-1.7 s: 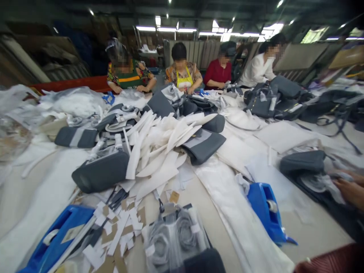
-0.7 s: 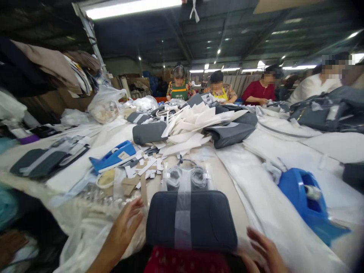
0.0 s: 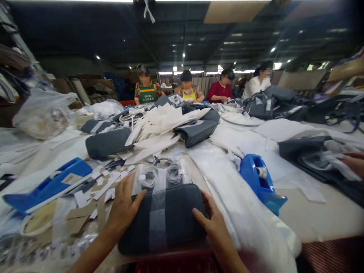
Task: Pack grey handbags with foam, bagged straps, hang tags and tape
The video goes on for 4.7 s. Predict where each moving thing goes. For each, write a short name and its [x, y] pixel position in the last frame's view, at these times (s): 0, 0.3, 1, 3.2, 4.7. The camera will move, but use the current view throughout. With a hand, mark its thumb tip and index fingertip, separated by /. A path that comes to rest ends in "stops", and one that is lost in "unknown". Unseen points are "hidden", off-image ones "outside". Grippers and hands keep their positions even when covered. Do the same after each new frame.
grey handbag with bagged straps: [163, 218] [167, 215] [175, 211] hidden [171, 213]
white foam sheet: hidden hidden hidden [152, 148] [213, 208]
left hand: [145, 188]/[137, 174] [197, 175]/[204, 173] [201, 185]/[204, 188] unknown
right hand: [194, 209]/[200, 192] [211, 187]/[212, 180] [206, 196]/[205, 182] [163, 138]/[160, 137] [221, 210]/[206, 190]

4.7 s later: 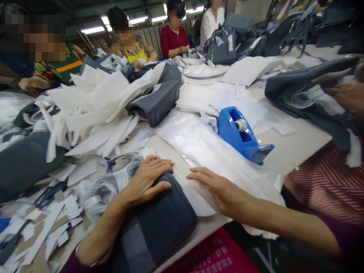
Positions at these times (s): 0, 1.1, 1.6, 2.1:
grey handbag with bagged straps: [151, 224] [143, 240] [167, 224] [178, 217]
left hand: [172, 185]/[175, 173] [174, 176]/[171, 181] unknown
right hand: [207, 192]/[183, 180] [199, 172]/[184, 171] [25, 208]/outside unknown

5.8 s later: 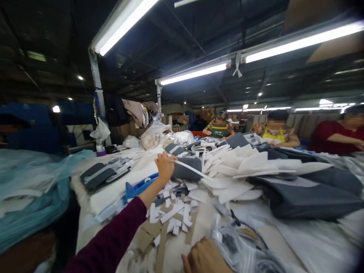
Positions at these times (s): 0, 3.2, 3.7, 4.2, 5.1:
white foam sheet: [192, 170] hidden hidden outside hidden

